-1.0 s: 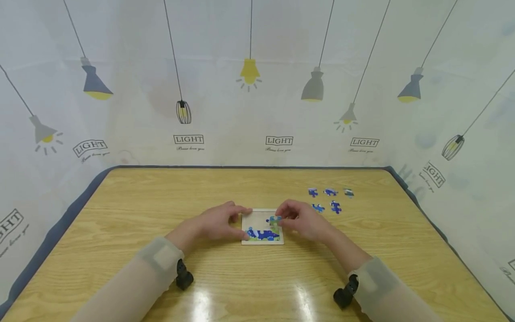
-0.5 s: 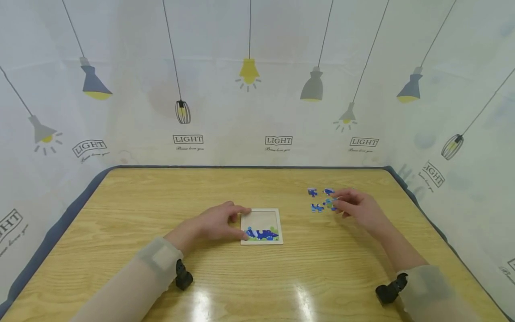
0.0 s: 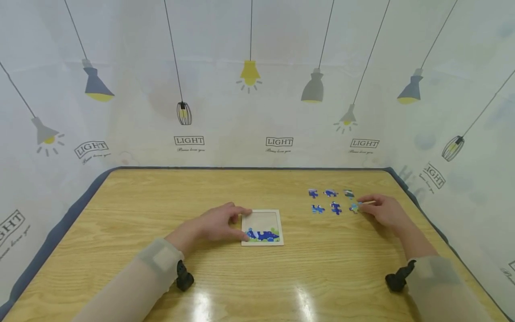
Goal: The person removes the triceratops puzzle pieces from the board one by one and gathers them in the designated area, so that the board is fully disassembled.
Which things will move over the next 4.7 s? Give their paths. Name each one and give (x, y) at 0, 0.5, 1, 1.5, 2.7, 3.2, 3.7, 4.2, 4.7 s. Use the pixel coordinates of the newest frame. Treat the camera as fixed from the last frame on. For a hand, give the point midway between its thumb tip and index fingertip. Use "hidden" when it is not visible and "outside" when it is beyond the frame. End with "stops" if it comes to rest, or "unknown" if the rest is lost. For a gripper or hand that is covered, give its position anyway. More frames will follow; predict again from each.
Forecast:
green and blue corner puzzle piece: (252, 235) (252, 235) (252, 235) (252, 235) (252, 235) (251, 234) (251, 233) (277, 225) (321, 228)
right hand: (353, 200) (351, 203) (351, 205) (353, 201) (255, 226) (253, 230) (252, 227) (278, 215) (317, 220)

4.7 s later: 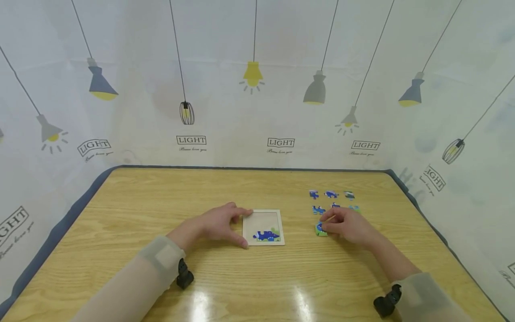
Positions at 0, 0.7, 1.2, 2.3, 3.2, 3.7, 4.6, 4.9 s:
dark blue puzzle piece: (264, 236) (264, 236) (264, 236) (264, 236) (264, 235) (265, 234) (317, 218) (339, 225)
right hand: (318, 221) (319, 223) (319, 223) (269, 226) (266, 233) (268, 231) (318, 213) (338, 218)

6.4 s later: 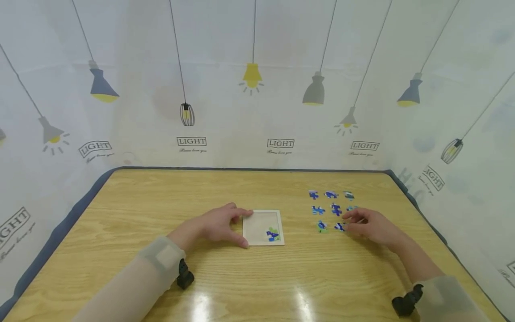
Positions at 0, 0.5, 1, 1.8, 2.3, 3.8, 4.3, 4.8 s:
blue corner puzzle piece with green patches: (273, 235) (273, 235) (273, 235) (275, 235) (274, 236) (361, 227) stops
right hand: (337, 220) (292, 226) (273, 230) (274, 230) (273, 231) (357, 219) stops

